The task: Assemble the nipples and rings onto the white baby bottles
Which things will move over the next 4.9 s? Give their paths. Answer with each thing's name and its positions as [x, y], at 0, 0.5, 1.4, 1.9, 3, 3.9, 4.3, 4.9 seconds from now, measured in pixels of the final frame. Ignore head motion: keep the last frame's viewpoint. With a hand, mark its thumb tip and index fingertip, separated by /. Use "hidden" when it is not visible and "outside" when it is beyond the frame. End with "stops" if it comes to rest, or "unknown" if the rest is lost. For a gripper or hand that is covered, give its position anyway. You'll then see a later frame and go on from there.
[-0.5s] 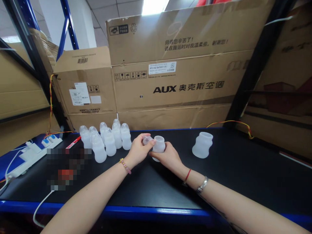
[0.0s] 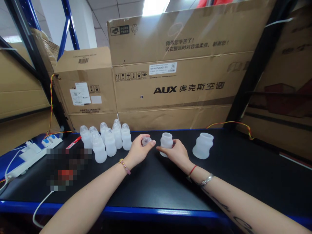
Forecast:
clear nipple with ring: [147, 141] [145, 140] [147, 143] [142, 150] [140, 153] [138, 157] [138, 157] [141, 157]
left hand: [155, 141]/[151, 137] [153, 141]/[149, 136] [155, 149]/[154, 141] [149, 149]/[149, 144] [144, 153]/[143, 152] [141, 157]/[138, 156] [139, 159]/[138, 155] [140, 159]/[142, 157]
right hand: [157, 146]/[168, 143] [154, 148]/[168, 147] [152, 149]/[150, 158] [144, 142]/[146, 150] [140, 150]/[145, 155] [138, 155]/[145, 157] [139, 155]/[149, 156] [140, 153]/[148, 156]

